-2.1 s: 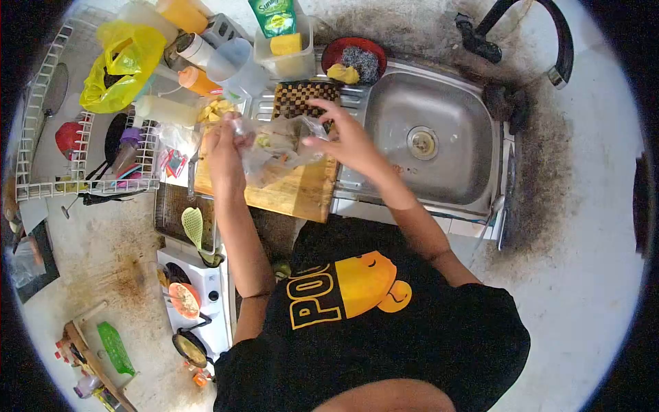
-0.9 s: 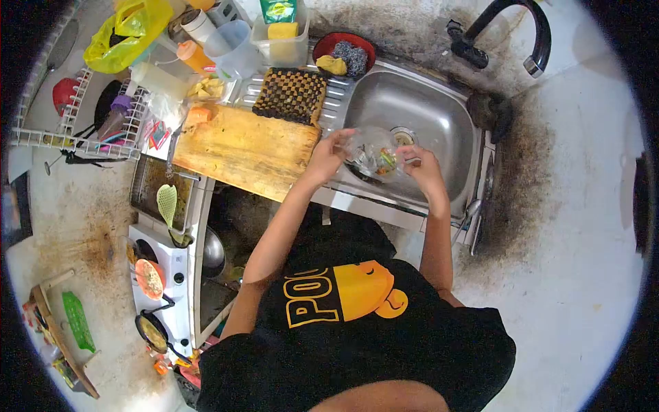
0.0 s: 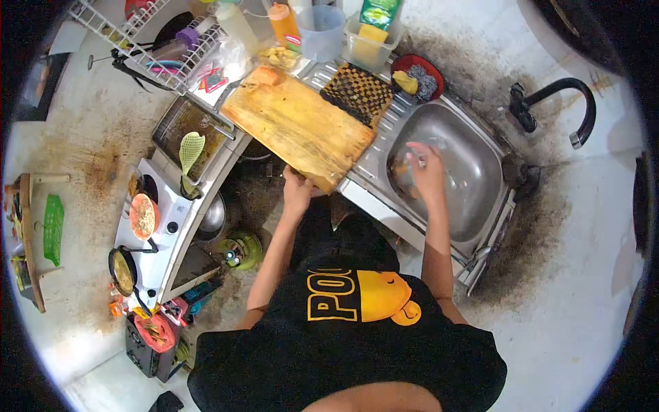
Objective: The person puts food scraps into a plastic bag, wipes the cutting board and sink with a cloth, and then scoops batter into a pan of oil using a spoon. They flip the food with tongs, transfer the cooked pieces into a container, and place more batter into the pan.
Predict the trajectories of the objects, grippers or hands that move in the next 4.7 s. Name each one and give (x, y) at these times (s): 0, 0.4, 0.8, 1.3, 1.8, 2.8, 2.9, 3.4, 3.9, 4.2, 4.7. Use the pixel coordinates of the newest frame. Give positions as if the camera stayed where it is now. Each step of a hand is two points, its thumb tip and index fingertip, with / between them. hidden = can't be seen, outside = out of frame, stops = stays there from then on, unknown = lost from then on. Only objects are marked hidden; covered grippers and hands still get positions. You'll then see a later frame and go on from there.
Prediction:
wooden cutting board: (299, 128) (287, 122) stops
black tongs: (144, 248) (144, 248) (144, 248) (144, 248) (144, 248) (144, 248) (144, 248) (134, 243) (137, 251) (118, 284) (122, 280)
left hand: (309, 179)/(292, 166) (314, 179)/(295, 156) (257, 186)/(254, 171) (231, 179)/(224, 164) (208, 253)/(201, 249) (193, 366)/(192, 362) (183, 360)/(183, 356) (145, 323)/(146, 319) (139, 308)/(146, 307) stops
right hand: (412, 155)/(413, 149) (355, 118)/(357, 103) (342, 101)/(346, 99) (335, 107)/(335, 89) (275, 103)/(276, 88) (151, 271)/(146, 254) (145, 265)/(138, 249) (142, 254)/(138, 245) (143, 270)/(145, 260) (115, 286)/(120, 288) (120, 282)/(124, 283)

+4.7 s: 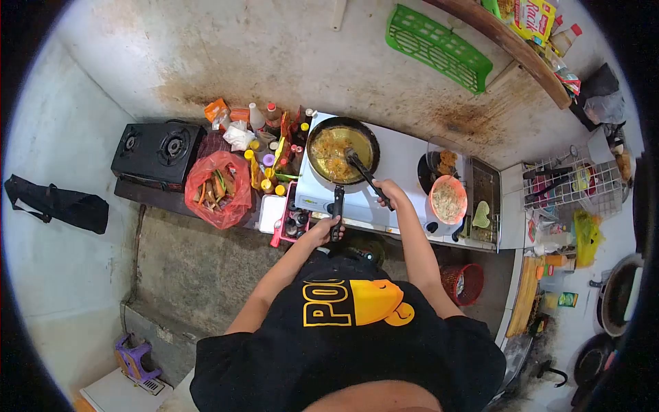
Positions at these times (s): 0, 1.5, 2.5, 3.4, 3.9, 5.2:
black tongs: (369, 177) (370, 173) (376, 171) (399, 183) (492, 229) (365, 175)
small golden fritter: (344, 147) (353, 145) (363, 135) (401, 134) (503, 216) (483, 218)
right hand: (372, 179)/(376, 189) (381, 201)/(390, 193) (382, 202)/(392, 198) (400, 200)/(395, 200) (486, 235)/(485, 241) (375, 191)/(377, 201)

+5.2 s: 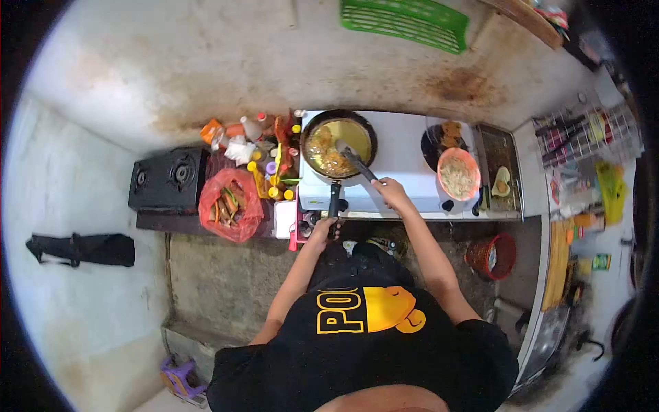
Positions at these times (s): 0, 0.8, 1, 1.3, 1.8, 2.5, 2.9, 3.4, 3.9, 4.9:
black tongs: (360, 166) (354, 173) (362, 174) (366, 177) (344, 151) (353, 175) (337, 160) (348, 161) (375, 160) (340, 145)
clump of golden fritters: (329, 151) (330, 155) (337, 152) (339, 152) (332, 136) (334, 138) (336, 122) (338, 129) (338, 140) (326, 129)
right hand: (371, 182)/(378, 191) (369, 186)/(375, 184) (374, 191)/(383, 184) (378, 191)/(387, 187) (352, 164)/(361, 168) (362, 177)/(362, 192) (340, 161)/(338, 172) (353, 160)/(357, 174) (380, 157)/(390, 171) (342, 145)/(347, 155)

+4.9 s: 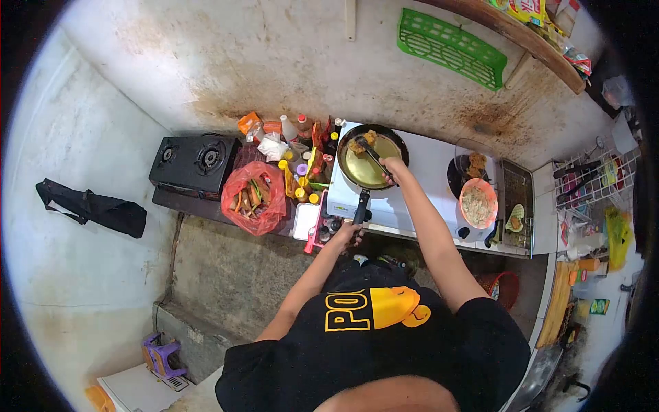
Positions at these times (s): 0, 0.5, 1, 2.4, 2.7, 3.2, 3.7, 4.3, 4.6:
black tongs: (376, 158) (383, 159) (392, 174) (403, 161) (408, 156) (407, 152) (405, 153) (395, 161) (398, 176)
clump of golden fritters: (362, 141) (375, 136) (388, 146) (399, 128) (405, 120) (405, 117) (403, 119) (394, 130) (400, 144)
left hand: (362, 225)/(363, 226) (360, 226)/(361, 226) (362, 224)/(363, 227) (360, 226)/(362, 229) (358, 222)/(363, 227) (342, 217)/(356, 228) (329, 221)/(341, 228) (290, 254)/(296, 260) (295, 259)/(297, 264)
right hand: (378, 158)/(381, 168) (391, 173)/(400, 174) (399, 197)/(408, 194) (409, 188)/(420, 181) (414, 182)/(425, 175) (414, 180)/(425, 172) (412, 181)/(423, 174) (400, 190)/(413, 184) (401, 200)/(412, 199)

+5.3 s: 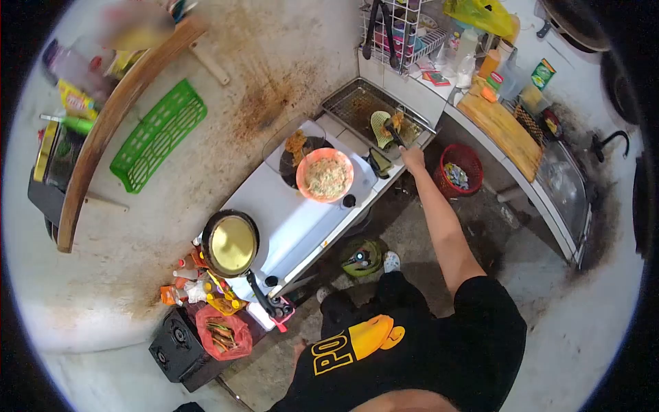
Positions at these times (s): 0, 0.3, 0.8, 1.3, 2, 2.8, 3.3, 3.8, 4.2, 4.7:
black tongs: (395, 135) (390, 126) (413, 104) (386, 127) stops
metal spoon: (306, 160) (306, 160) (306, 160) (306, 160) (306, 160) (310, 175) (331, 185) (331, 192) (332, 187) (328, 176)
left hand: (309, 340)/(310, 340) (331, 337)/(333, 338) (340, 331)/(344, 332) (342, 328)/(345, 329) (347, 333)/(350, 334) (313, 197)/(314, 194) (304, 198)/(316, 189) (304, 193)/(314, 186) (305, 197)/(317, 192) (322, 198)/(306, 191)
right hand: (399, 147)/(407, 157) (401, 133)/(409, 139) (423, 112)/(433, 119) (372, 136)/(388, 126) (375, 151)/(379, 148) (317, 173)/(316, 172) (341, 192)/(342, 190) (335, 194)/(338, 197) (339, 186)/(340, 191) (340, 176)/(341, 182)

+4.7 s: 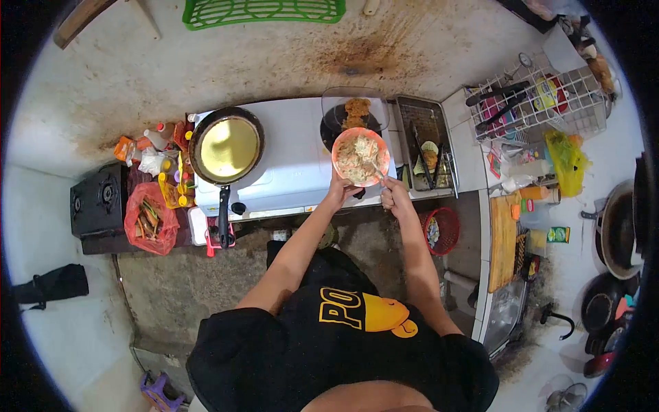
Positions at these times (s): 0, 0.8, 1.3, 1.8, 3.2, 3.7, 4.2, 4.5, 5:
metal spoon: (376, 168) (229, 135) (216, 134) (219, 123) (374, 171) (370, 174) (369, 174) (364, 175) (372, 176)
left hand: (352, 179)/(340, 159) (230, 236)/(221, 223) (199, 247)/(190, 237) (196, 245)/(190, 235) (321, 200)/(325, 192) (354, 187)/(351, 170) (349, 174)/(347, 164) (349, 179)/(345, 165) (345, 180)/(343, 167)
right hand: (385, 177)/(383, 183) (237, 135)/(245, 139) (227, 136)/(230, 136) (230, 124)/(231, 133) (390, 189)/(386, 179) (382, 190)/(376, 178) (373, 183)/(367, 179) (377, 183)/(369, 179) (385, 183)/(378, 181)

